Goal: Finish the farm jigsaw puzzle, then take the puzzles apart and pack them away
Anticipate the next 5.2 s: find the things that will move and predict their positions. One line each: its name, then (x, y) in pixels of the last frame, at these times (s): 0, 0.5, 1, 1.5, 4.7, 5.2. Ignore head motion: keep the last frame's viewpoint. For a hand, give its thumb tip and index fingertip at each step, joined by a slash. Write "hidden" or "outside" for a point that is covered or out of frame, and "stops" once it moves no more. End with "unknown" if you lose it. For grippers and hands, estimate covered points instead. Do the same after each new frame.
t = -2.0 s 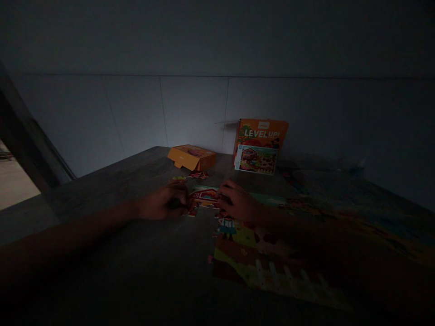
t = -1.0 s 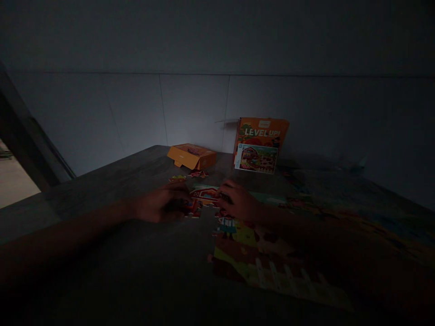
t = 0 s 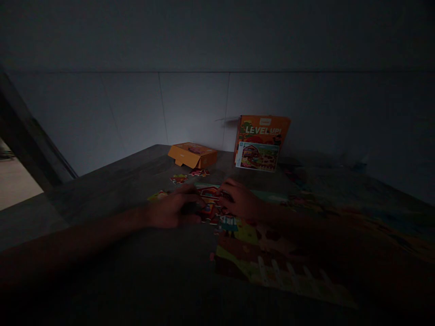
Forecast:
left hand: (199, 220)/(204, 209) (201, 221)/(203, 208) (201, 221)/(213, 215) (200, 217)/(212, 216) unknown
right hand: (220, 199)/(219, 197) (217, 205)/(220, 199) (216, 204)/(218, 198) (216, 205)/(218, 198) (235, 178)/(236, 184) (234, 180)/(235, 186)

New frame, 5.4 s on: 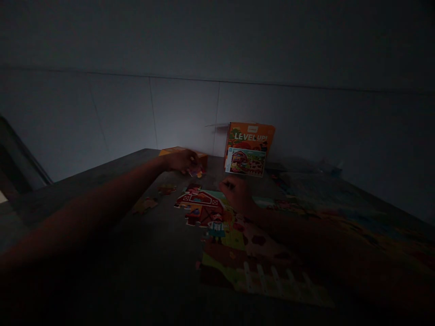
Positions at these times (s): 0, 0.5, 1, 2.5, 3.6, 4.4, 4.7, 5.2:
brown corner puzzle piece with pink pig: (195, 169) (195, 192) (195, 225) (176, 267) (171, 267) (164, 253) stops
left hand: (202, 168)/(200, 169) (191, 203)/(197, 193) (183, 255)/(192, 236) (160, 262)/(190, 266) (163, 273)/(178, 251) (157, 252)/(168, 261) (155, 266)/(169, 253) (140, 172)/(141, 169)
right hand: (221, 185)/(222, 190) (211, 199)/(211, 198) stops

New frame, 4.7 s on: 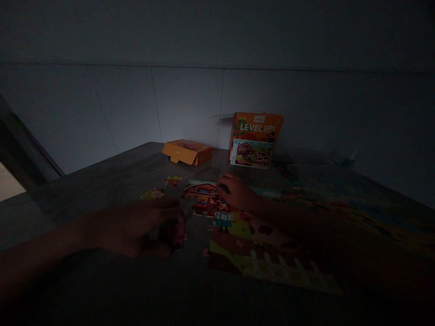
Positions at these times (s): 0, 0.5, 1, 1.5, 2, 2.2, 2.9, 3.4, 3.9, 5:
brown corner puzzle piece with pink pig: (173, 236) (172, 237) (172, 237) (176, 245) (185, 255) (186, 254) (182, 254) (187, 246) stops
left hand: (164, 252)/(177, 240) (146, 163)/(147, 161) (164, 199)/(162, 192) (164, 254)/(181, 240) (172, 240)/(198, 255) (176, 264)/(198, 242) (162, 249)/(193, 252) (178, 266)/(186, 241) (169, 245)/(187, 240) (173, 261)/(189, 245)
right hand: (220, 188)/(217, 190) (220, 188)/(217, 190) (234, 177)/(229, 177) (233, 178)/(228, 178) (231, 178)/(226, 180) (231, 179)/(226, 180) (230, 179)/(225, 181) (230, 179)/(225, 182) (229, 179)/(224, 183) (229, 181)/(223, 185)

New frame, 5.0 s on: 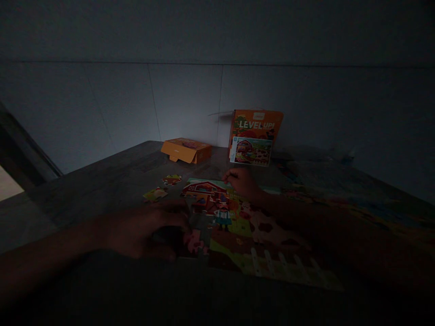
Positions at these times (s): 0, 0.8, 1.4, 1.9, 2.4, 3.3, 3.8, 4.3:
brown corner puzzle piece with pink pig: (190, 243) (190, 242) (180, 237) (165, 246) (167, 245) (171, 235) (171, 233) (165, 239)
left hand: (173, 259)/(188, 244) (171, 264)/(194, 220) (178, 231)/(186, 227) (176, 232)/(194, 231) (159, 256)/(180, 251) (168, 242)/(176, 228) (170, 243)/(176, 233) (156, 243)/(179, 205)
right hand: (228, 179)/(223, 183) (219, 191)/(213, 197) stops

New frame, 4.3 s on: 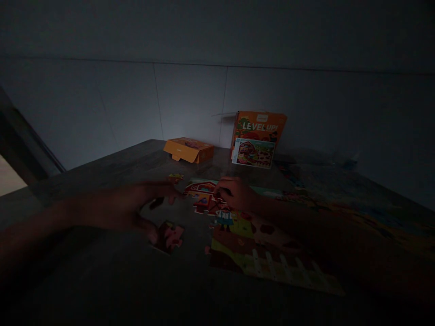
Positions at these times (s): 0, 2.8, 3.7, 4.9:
brown corner puzzle piece with pink pig: (167, 237) (168, 235) (168, 207) (165, 207)
pink and green pig puzzle piece: hidden hidden (204, 207) (199, 244)
lime green and beige puzzle piece: hidden (167, 207) hidden (144, 199)
left hand: (159, 240)/(182, 204) (179, 204)/(188, 192) (185, 223)/(193, 204) (186, 264)/(206, 253)
right hand: (222, 191)/(215, 196) (307, 201)/(294, 187) (208, 196)/(211, 206) (208, 232)/(213, 228)

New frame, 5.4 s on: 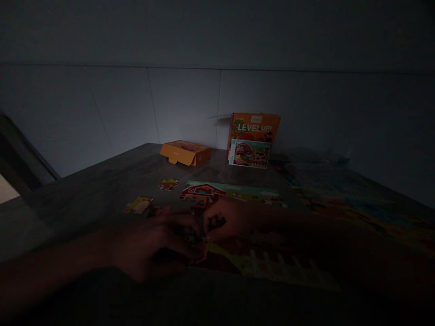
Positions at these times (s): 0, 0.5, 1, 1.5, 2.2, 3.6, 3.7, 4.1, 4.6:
brown corner puzzle piece with pink pig: (160, 212) (160, 213) (159, 214) (158, 214) (169, 236) (168, 248) stops
yellow-green and red puzzle piece: (168, 185) (168, 185) (168, 185) (168, 185) (168, 185) (168, 185) (169, 186) (166, 190) (164, 192)
left hand: (182, 268)/(207, 271) (180, 255)/(192, 268) (171, 226)/(166, 236) (152, 223)/(160, 211) (156, 253)/(166, 237) (169, 190)/(176, 190) (170, 191)/(176, 192) (166, 194)/(169, 191) (173, 194)/(171, 192)
right hand: (208, 244)/(209, 238) (204, 255)/(214, 258) (207, 258)/(226, 258) (218, 197)/(219, 197) (217, 196)/(221, 193) (217, 195)/(221, 193) (217, 196)/(221, 193) (218, 196)/(221, 193) (215, 200)/(220, 205)

